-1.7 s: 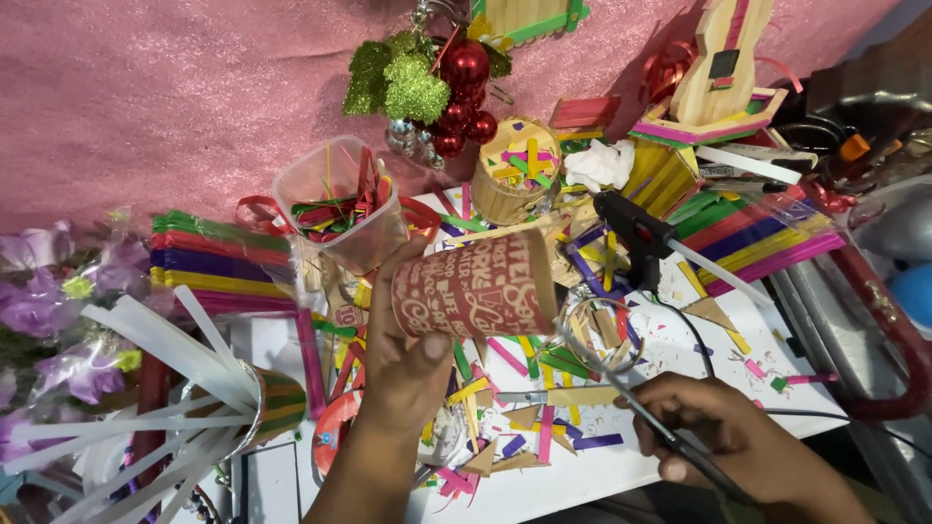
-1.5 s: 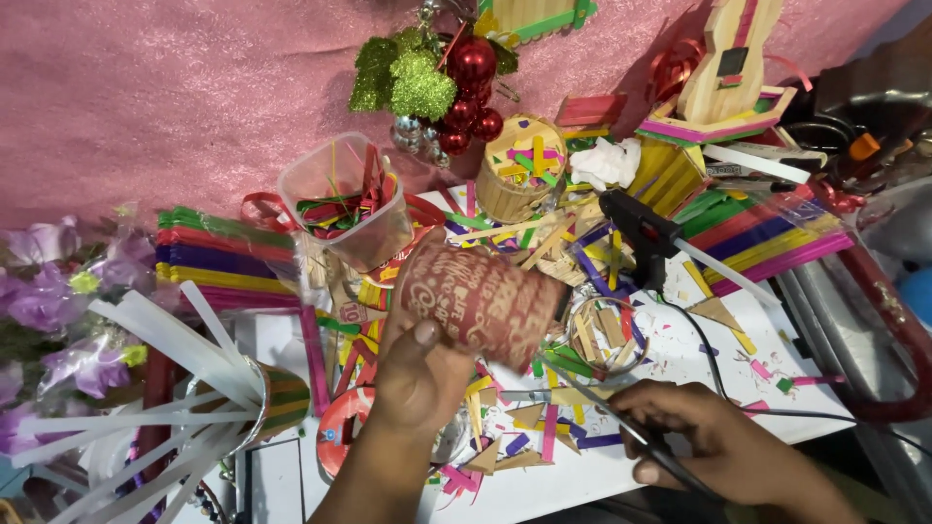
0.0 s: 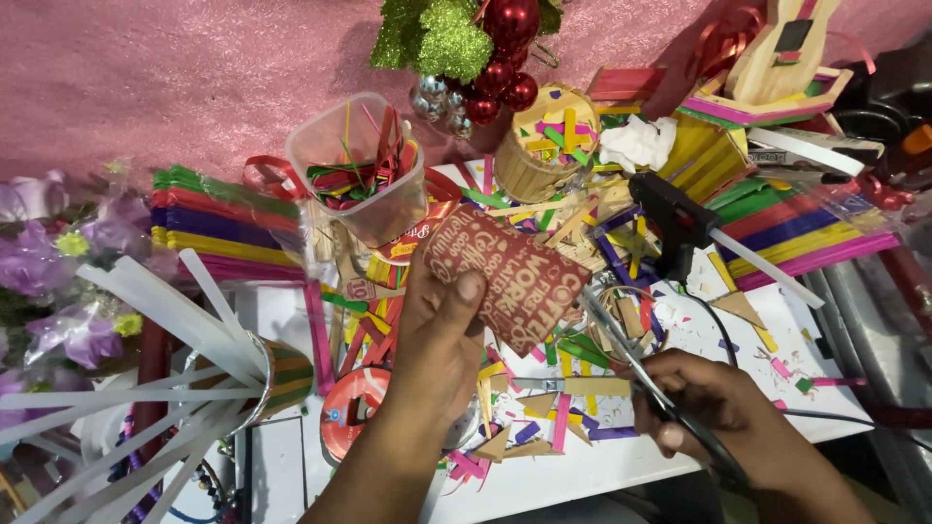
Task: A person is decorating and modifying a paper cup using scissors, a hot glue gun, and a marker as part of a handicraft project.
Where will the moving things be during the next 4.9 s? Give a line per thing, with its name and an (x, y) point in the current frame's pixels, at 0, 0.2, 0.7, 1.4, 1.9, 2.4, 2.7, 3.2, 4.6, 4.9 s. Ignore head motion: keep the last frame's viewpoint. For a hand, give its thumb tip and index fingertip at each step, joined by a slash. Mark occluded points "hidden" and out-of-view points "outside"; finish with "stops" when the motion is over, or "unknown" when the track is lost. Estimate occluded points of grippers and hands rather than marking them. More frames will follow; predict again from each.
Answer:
red printed paper cup: (505, 277) (481, 271) (500, 298) (493, 295) (491, 290) (492, 289) (495, 292) (494, 291) (484, 285) (473, 271)
black-handled scissors: (648, 383) (645, 378) (626, 413) (603, 400) (596, 390) (597, 389) (599, 392) (600, 395) (607, 408) (632, 364)
left hand: (471, 280)/(451, 222) (453, 280)/(419, 213) (483, 290)/(451, 221) (476, 293)/(444, 221) (471, 288)/(441, 221) (476, 287)/(444, 220) (481, 290)/(449, 222) (480, 286)/(452, 219) (464, 285)/(431, 215) (447, 275)/(400, 219)
right hand: (655, 429)/(622, 384) (654, 430)/(635, 385) (663, 479)/(628, 442) (640, 467)/(615, 438) (633, 452)/(614, 439) (628, 457)/(611, 433) (629, 461)/(611, 422) (625, 460)/(611, 427) (625, 473)/(612, 428) (665, 418)/(646, 355)

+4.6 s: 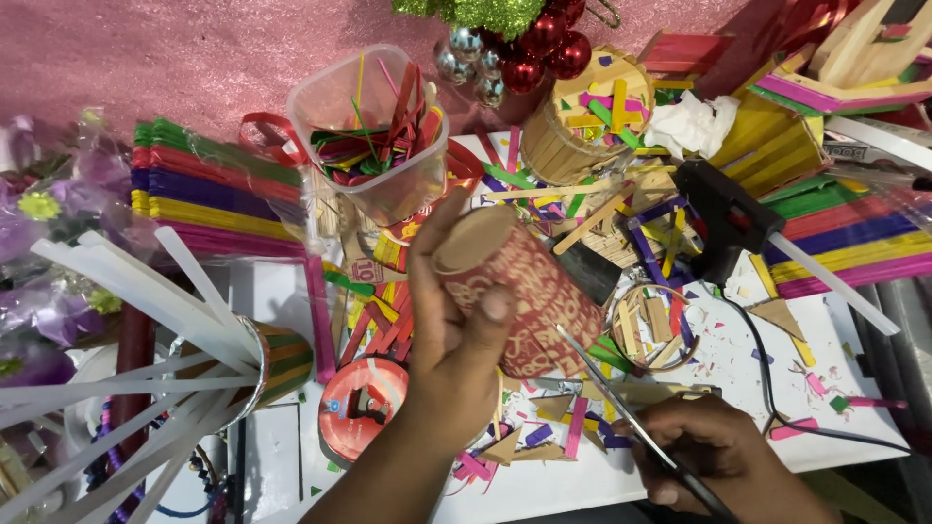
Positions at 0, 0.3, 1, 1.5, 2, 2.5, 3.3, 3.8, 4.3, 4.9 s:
red printed paper cup: (517, 293) (505, 275) (542, 232) (526, 243) (540, 254) (582, 271) (571, 261) (566, 254) (560, 248) (562, 247)
black-handled scissors: (636, 428) (666, 379) (636, 355) (651, 376) stops
plain wooden craft stick: (588, 224) (588, 224) hidden hidden (668, 247) (790, 264) (681, 312) (673, 315) (654, 362) (672, 368)
left hand: (498, 295)/(457, 202) (477, 283)/(420, 204) (510, 296)/(459, 243) (516, 294)/(477, 202) (551, 314)/(490, 208) (592, 323)/(541, 225) (578, 310)/(523, 220) (583, 314)/(513, 218) (574, 312)/(488, 214) (574, 314)/(488, 213)
right hand: (646, 492)/(634, 441) (690, 432)/(674, 363) (657, 386)/(636, 349) (600, 252)/(586, 242) (716, 231)/(718, 227) (855, 266)/(876, 246) (676, 332)/(689, 297) (658, 322)/(653, 307) (638, 371)/(653, 351) (649, 369)/(651, 347)

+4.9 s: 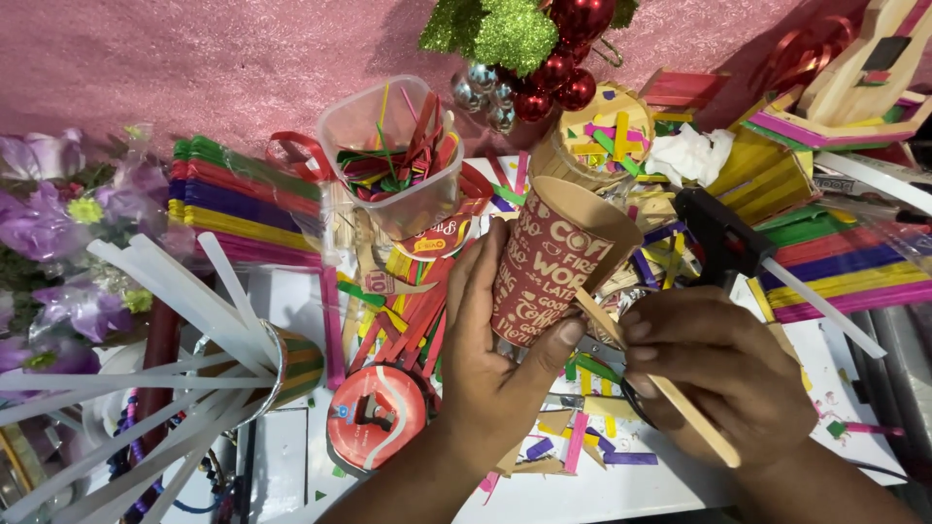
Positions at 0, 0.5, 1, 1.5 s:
red printed paper cup: (559, 263) (559, 265) (569, 273) (575, 308)
plain wooden craft stick: (657, 377) (669, 400) (689, 424) (678, 349)
left hand: (569, 325)/(492, 231) (565, 328)/(495, 235) (575, 334)/(501, 234) (596, 354)/(599, 334)
right hand: (638, 379)/(640, 359) (625, 388)/(635, 370) (634, 398)/(636, 367) (637, 359)/(680, 330)

